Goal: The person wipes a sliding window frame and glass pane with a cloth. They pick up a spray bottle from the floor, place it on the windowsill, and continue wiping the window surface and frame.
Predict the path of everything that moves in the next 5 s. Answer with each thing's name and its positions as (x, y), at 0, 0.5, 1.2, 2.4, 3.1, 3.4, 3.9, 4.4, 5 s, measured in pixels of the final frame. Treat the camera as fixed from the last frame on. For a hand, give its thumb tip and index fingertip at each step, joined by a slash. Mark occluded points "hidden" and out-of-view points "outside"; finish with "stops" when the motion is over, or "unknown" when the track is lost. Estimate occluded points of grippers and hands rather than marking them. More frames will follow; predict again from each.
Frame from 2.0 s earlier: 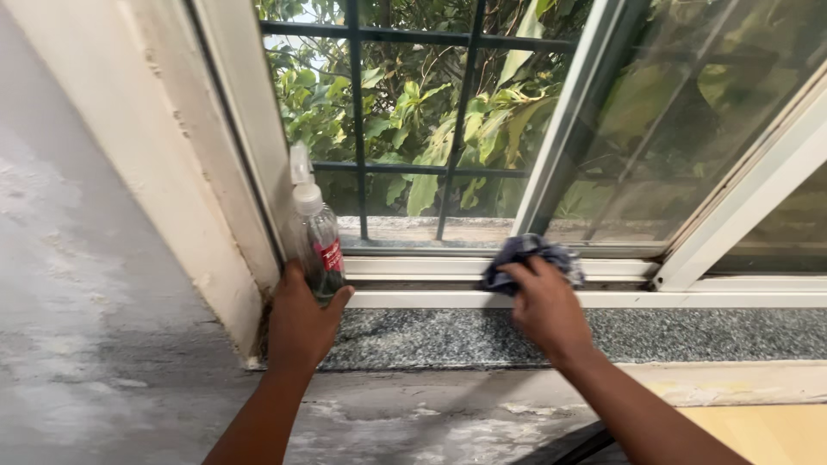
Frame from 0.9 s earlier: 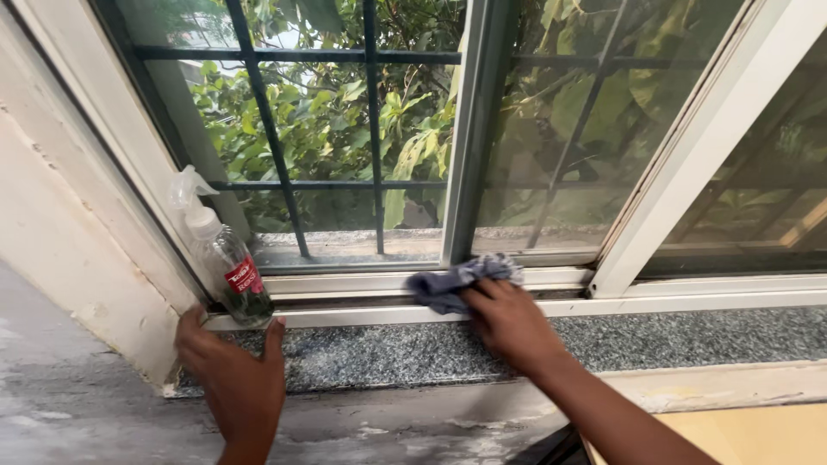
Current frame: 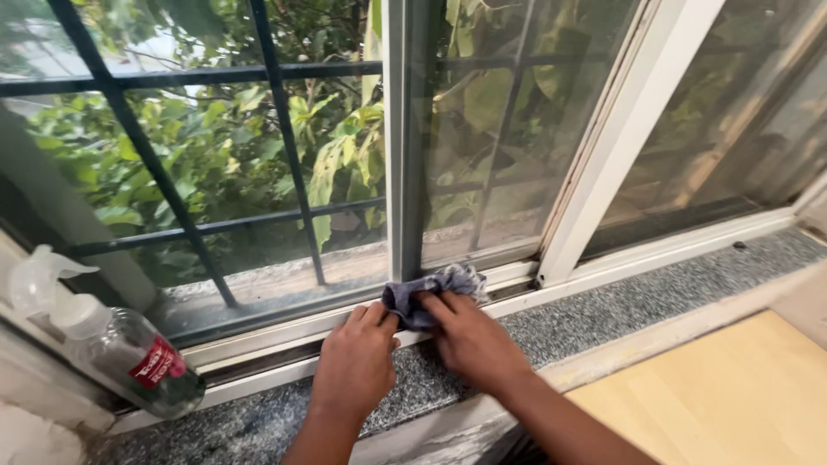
dark blue-grey cloth: (430, 294) (570, 266) (652, 262) (757, 241) (756, 236) (686, 257) (667, 223) (665, 231) (557, 159)
white-framed sliding window pane: (717, 129) (717, 129) (717, 129) (717, 129) (717, 129) (717, 129) (807, 40) (803, 26) outside
left hand: (394, 347)/(394, 327) (476, 306)/(496, 279) (597, 275)/(617, 264) (629, 272)/(626, 268) (636, 274)/(635, 267) (639, 277)/(635, 274) (614, 200)/(657, 177) (591, 197)/(638, 172) (594, 25)/outside
right hand: (438, 335)/(426, 293) (590, 289)/(584, 255) (661, 274)/(674, 248) (764, 234)/(785, 224) (747, 234)/(782, 223) (682, 255)/(709, 237) (650, 224)/(692, 200) (650, 252)/(692, 218) (547, 219)/(571, 146)

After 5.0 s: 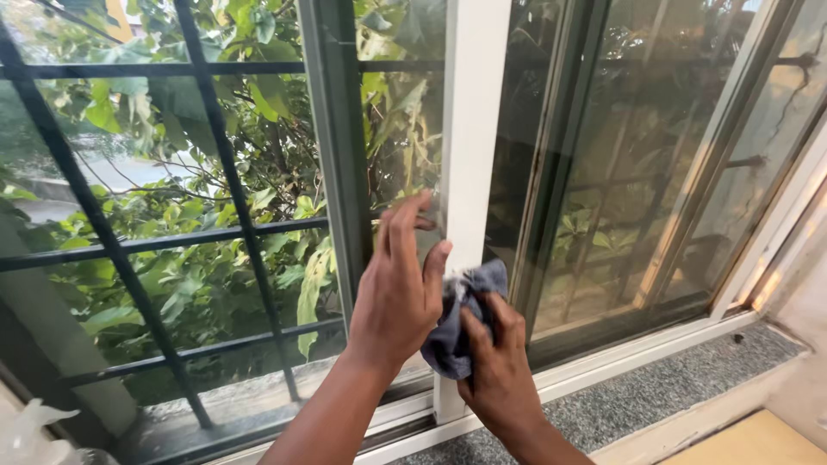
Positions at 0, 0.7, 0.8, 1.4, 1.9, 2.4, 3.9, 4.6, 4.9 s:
dark blue-grey cloth: (461, 316) (451, 388) (456, 400) (446, 272) (446, 152) outside outside outside outside
left hand: (443, 247)/(422, 199) (453, 311)/(439, 308) (454, 315)/(440, 318) (413, 211)/(409, 199) (386, 56)/(379, 2) outside outside outside outside
right hand: (464, 366)/(465, 311) (441, 421)/(424, 389) (436, 422)/(420, 398) (456, 317)/(426, 261) (432, 212)/(415, 144) (418, 49)/outside outside outside outside

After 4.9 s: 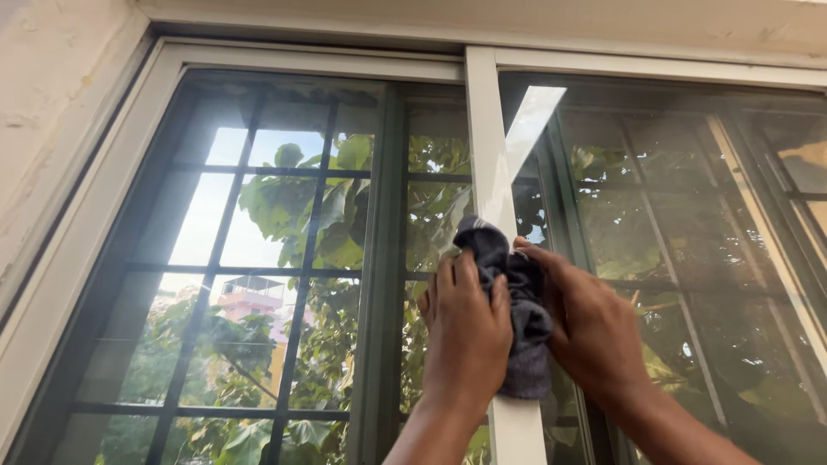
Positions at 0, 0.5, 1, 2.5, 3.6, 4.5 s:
dark blue-grey cloth: (514, 304) (519, 258) (516, 206) (514, 322) (509, 319) (519, 374)
left hand: (500, 278)/(469, 252) (510, 235)/(486, 211) (502, 181)/(485, 175) (505, 289)/(482, 280) (505, 282)/(475, 288) (512, 333)/(479, 340)
right hand: (544, 289)/(529, 246) (534, 218)/(525, 194) (555, 211)/(528, 185) (532, 298)/(524, 242) (572, 322)/(560, 272) (563, 340)/(560, 288)

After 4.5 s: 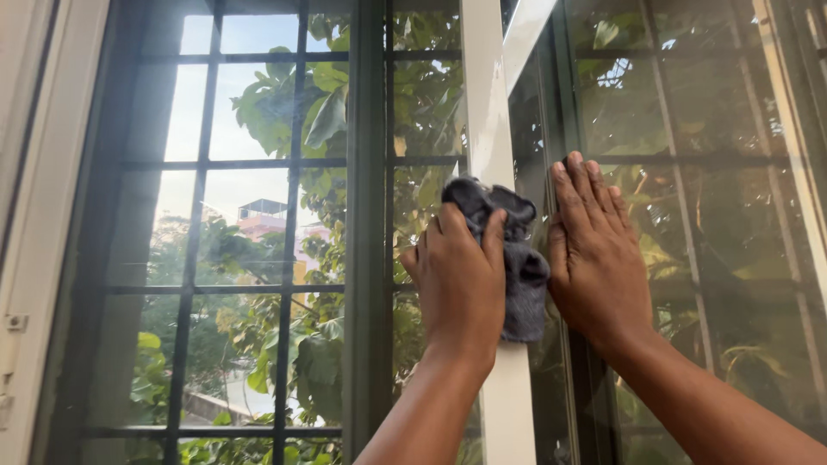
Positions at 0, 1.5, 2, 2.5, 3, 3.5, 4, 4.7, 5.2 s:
dark blue-grey cloth: (507, 256) (492, 322) (495, 314) (501, 311) (498, 330) (512, 431) outside outside outside
left hand: (501, 214)/(467, 224) (493, 286)/(457, 285) (494, 282)/(457, 285) (500, 275)/(463, 279) (506, 297)/(470, 295) (522, 392)/(474, 380) (511, 448)/(467, 446) outside (508, 459)/(456, 446)
right hand: (556, 220)/(557, 164) (546, 254)/(552, 201) (546, 265)/(552, 212) (556, 298)/(561, 240) (559, 307)/(564, 251) (563, 320)/(566, 264) (555, 307)/(560, 258) (552, 350)/(557, 298) (560, 407)/(563, 346)

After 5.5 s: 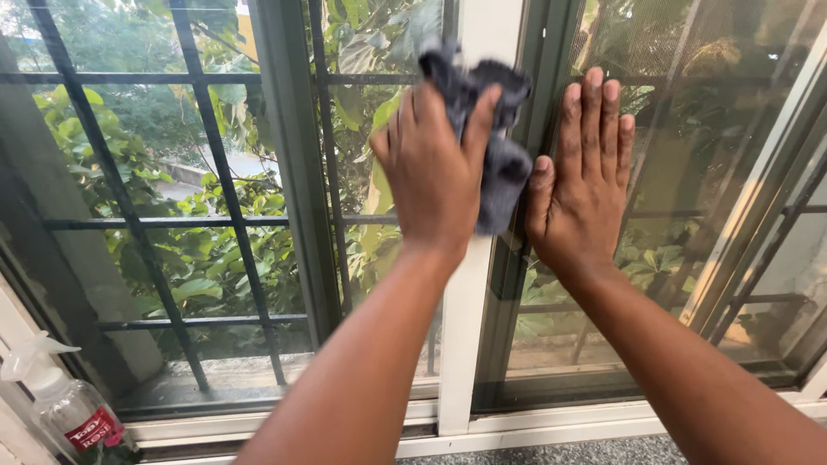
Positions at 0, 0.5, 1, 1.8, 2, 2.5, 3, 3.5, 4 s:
dark blue-grey cloth: (488, 136) (484, 198) (479, 261) (473, 284) (468, 283) (467, 273) (465, 304) (459, 307) (460, 321)
left hand: (496, 98)/(448, 103) (491, 170)/(440, 170) (493, 242)/(438, 235) (484, 265)/(434, 258) (484, 264)/(432, 255) (481, 256)/(431, 254) (478, 288)/(426, 279) (479, 295)/(423, 281) (477, 306)/(425, 300)
right hand: (548, 156)/(577, 87) (545, 163)/(573, 97) (548, 173)/(577, 107) (532, 203)/(560, 142) (523, 263)/(547, 205) (519, 276)/(542, 221) (517, 281)/(540, 228) (510, 301)/(533, 245) (506, 320)/(530, 267)

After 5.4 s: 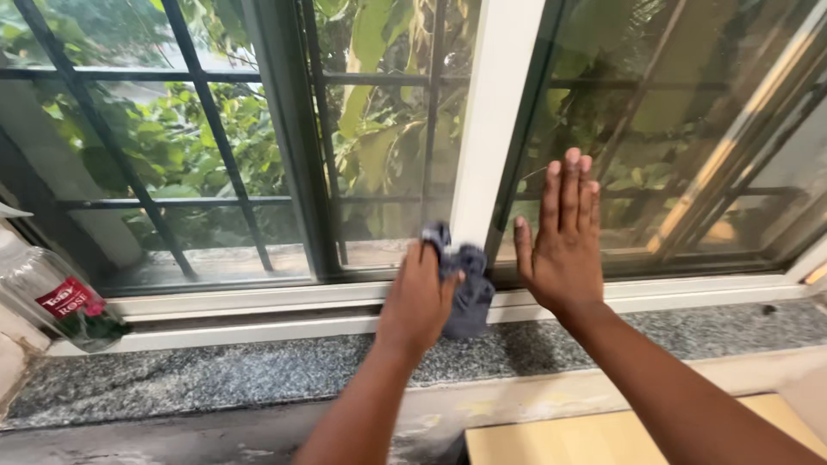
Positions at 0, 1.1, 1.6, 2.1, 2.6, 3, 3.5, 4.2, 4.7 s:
dark blue-grey cloth: (463, 284) outside outside outside outside outside outside outside outside
white-framed sliding window pane: (665, 142) outside outside outside stops
white-framed sliding window pane with latch: (246, 142) (246, 142) (246, 142) outside outside outside outside outside outside
left hand: (460, 272)/(432, 248) outside outside outside outside outside outside outside outside
right hand: (522, 220)/(557, 166) outside outside outside outside outside outside outside outside

